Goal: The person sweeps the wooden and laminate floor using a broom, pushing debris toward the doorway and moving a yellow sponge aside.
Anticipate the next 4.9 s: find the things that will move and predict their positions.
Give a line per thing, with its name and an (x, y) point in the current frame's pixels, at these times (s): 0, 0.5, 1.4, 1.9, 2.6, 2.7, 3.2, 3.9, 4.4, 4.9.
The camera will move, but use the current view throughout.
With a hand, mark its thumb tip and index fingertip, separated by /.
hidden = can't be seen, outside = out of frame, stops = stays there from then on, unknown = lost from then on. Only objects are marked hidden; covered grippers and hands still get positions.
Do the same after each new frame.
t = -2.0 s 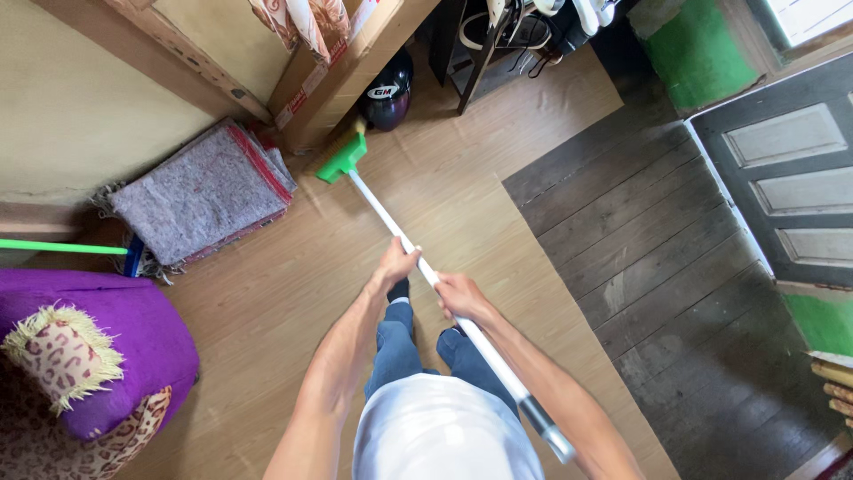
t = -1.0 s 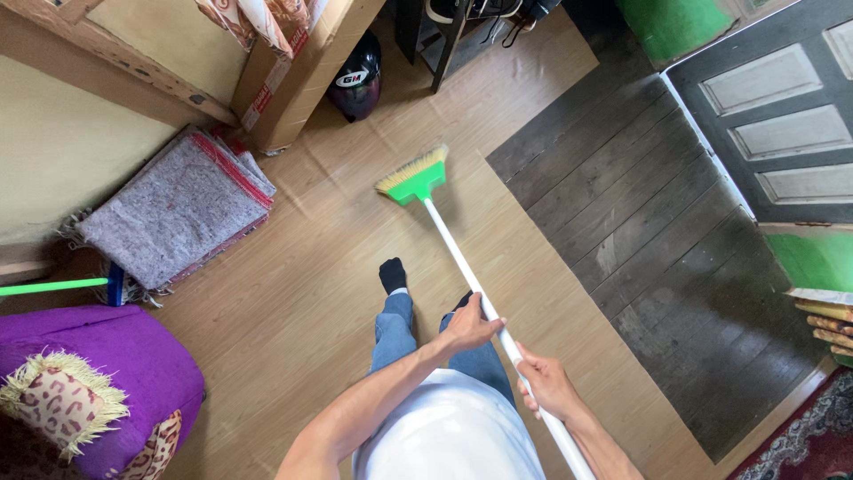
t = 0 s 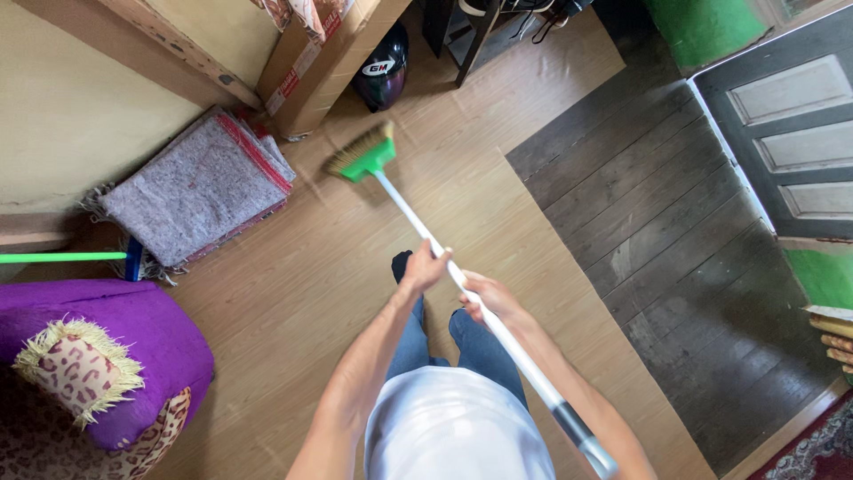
green broom with white handle: (408, 213) (486, 250) (474, 199) (532, 275) (542, 265) (537, 258) (534, 234) (556, 222) (597, 227) (725, 229)
left hand: (450, 252)/(436, 251) (528, 315)/(506, 302) (494, 252)/(482, 251) (544, 337)/(530, 331) (558, 306)/(548, 316) (554, 297)/(546, 305) (546, 249)/(546, 260) (571, 240)/(559, 245) (623, 241)/(607, 248) (762, 254)/(731, 262)
right hand: (465, 281)/(454, 271) (539, 358)/(534, 338) (501, 278)/(497, 264) (550, 366)/(550, 349) (590, 369)/(579, 349) (595, 358)/(582, 345) (608, 284)/(592, 289) (620, 275)/(603, 275) (680, 272)/(656, 255) (836, 292)/(807, 271)

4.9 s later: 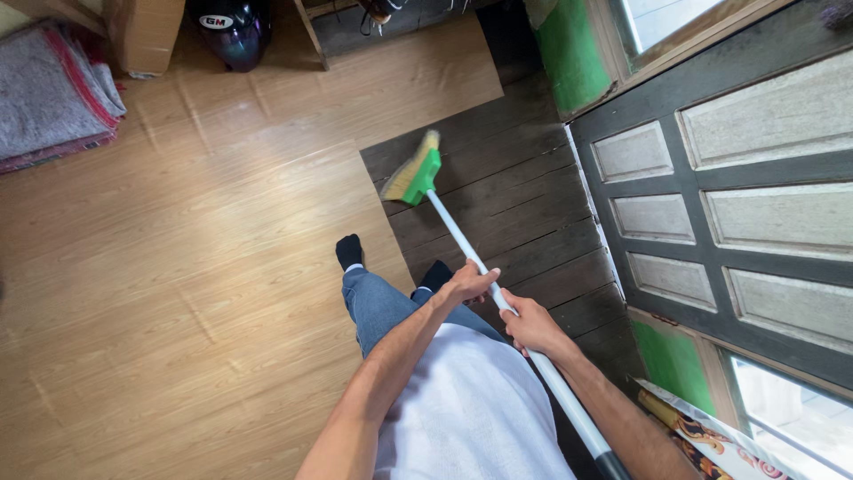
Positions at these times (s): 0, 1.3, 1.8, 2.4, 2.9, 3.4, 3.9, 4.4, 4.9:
green broom with white handle: (457, 233) (403, 224) (495, 252) (421, 269) (375, 279) (430, 289) (538, 301) (580, 324) (477, 338)
left hand: (496, 271)/(478, 275) (447, 249)/(434, 256) (540, 304)/(517, 300) (475, 309)/(455, 303) (408, 280)/(400, 282) (475, 294)/(469, 302) (589, 335)/(573, 336) (632, 361)/(616, 350) (513, 344)/(506, 346)
right hand: (504, 311)/(501, 288) (467, 282)/(461, 264) (547, 345)/(544, 323) (493, 362)/(485, 330) (430, 315)/(411, 306) (500, 322)/(483, 308) (611, 372)/(597, 348) (686, 421)/(662, 382) (553, 386)/(536, 365)

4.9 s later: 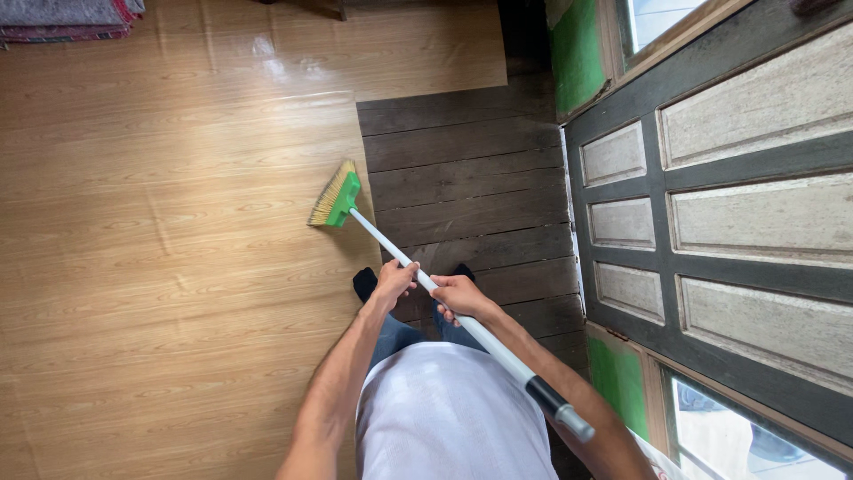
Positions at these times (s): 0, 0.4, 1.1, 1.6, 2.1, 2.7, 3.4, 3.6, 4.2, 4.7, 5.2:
green broom with white handle: (382, 240) (433, 241) (486, 226) (451, 147) (484, 207) (531, 165) (544, 205) (545, 255) (536, 245) (462, 227) (397, 219)
left hand: (419, 263)/(414, 267) (469, 274)/(466, 283) (521, 275)/(514, 282) (474, 183)/(470, 193) (507, 252)/(498, 264) (545, 216)/(533, 218) (553, 262)/(537, 258) (552, 327)/(536, 295) (550, 312)/(534, 290) (485, 272)/(470, 264) (428, 260)/(431, 265)
right hand: (433, 290)/(428, 274) (483, 310)/(480, 291) (525, 319)/(526, 294) (478, 208)/(468, 198) (514, 279)/(509, 267) (544, 243)/(536, 231) (557, 271)/(551, 264) (554, 333)/(550, 323) (552, 355)/(554, 331) (498, 321)/(497, 297) (429, 314)/(432, 289)

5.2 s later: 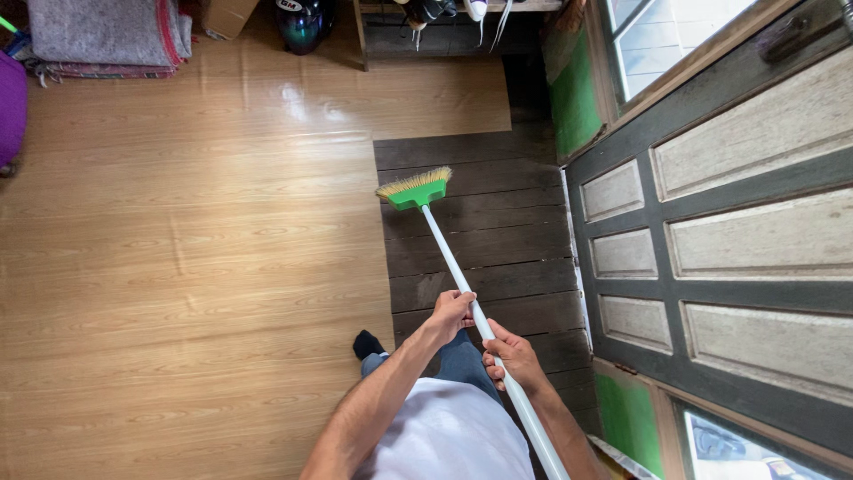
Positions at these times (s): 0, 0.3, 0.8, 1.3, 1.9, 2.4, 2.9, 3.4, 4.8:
green broom with white handle: (446, 253) (387, 257) (330, 243) (304, 192) (245, 156) (177, 153) (121, 147) (75, 121) outside
left hand: (474, 293)/(475, 298) (424, 287)/(426, 303) (376, 274)/(381, 288) (350, 224)/(357, 239) (300, 186)/(308, 201) (240, 185)/(250, 198) (192, 178)/(203, 193) (146, 147)/(160, 163) (17, 95)/(35, 105)
right hand: (488, 341)/(485, 318) (418, 350)/(418, 322) (347, 331)/(347, 307) (324, 251)/(319, 242) (264, 198)/(261, 193) (181, 197)/(187, 191) (116, 189)/(132, 182) (71, 145)/(84, 144) outside

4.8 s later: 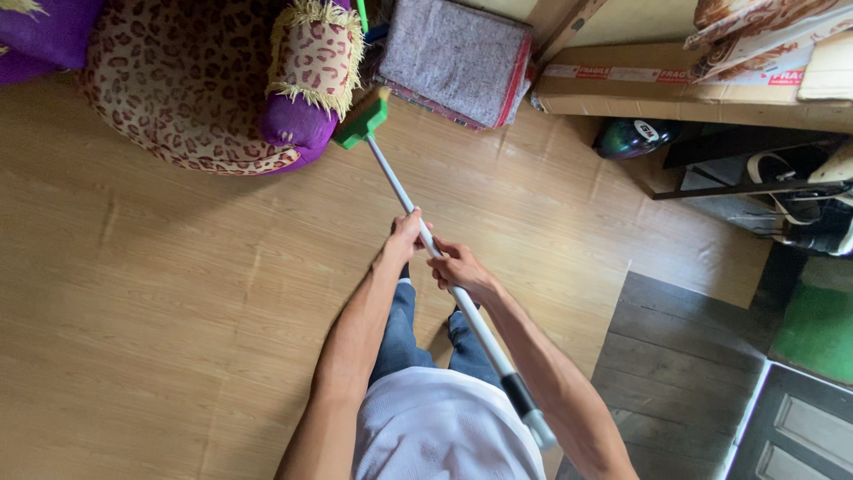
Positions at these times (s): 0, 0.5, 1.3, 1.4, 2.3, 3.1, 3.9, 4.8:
green broom with white handle: (393, 180) (401, 195) (485, 257) (478, 250) (388, 211) (486, 317) (371, 274) (410, 329)
left hand: (418, 208)/(427, 221) (427, 227)/(425, 239) (523, 324)/(496, 316) (515, 312)/(492, 308) (420, 245)/(398, 240) (524, 376)/(485, 348) (420, 318)/(387, 300) (452, 386)/(415, 357)
right hand: (430, 261)/(426, 239) (438, 265)/(429, 249) (524, 367)/(513, 349) (516, 360)/(506, 341) (432, 280)/(421, 270) (528, 431)/(523, 402) (422, 371)/(420, 344) (446, 434)/(445, 409)

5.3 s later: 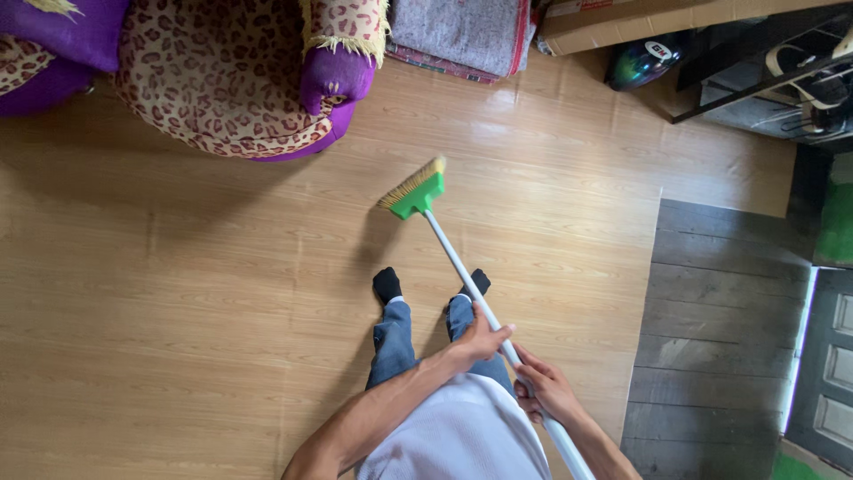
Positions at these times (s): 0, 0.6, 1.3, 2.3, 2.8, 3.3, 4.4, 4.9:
green broom with white handle: (456, 261) (367, 214) (468, 252) (446, 173) (422, 158) (502, 209) (458, 136) (544, 190)
left hand: (512, 329)/(467, 305) (403, 240)/(395, 243) (508, 293)/(474, 281) (493, 210)/(469, 206) (459, 196)/(438, 193) (546, 264)/(500, 247) (490, 179)/(457, 175) (578, 247)/(550, 241)
right hand: (518, 367)/(511, 343) (413, 269)/(403, 257) (520, 332)/(512, 313) (508, 243)/(497, 227) (476, 220)/(465, 206) (556, 294)/(545, 280) (509, 196)/(496, 189) (590, 271)/(576, 259)

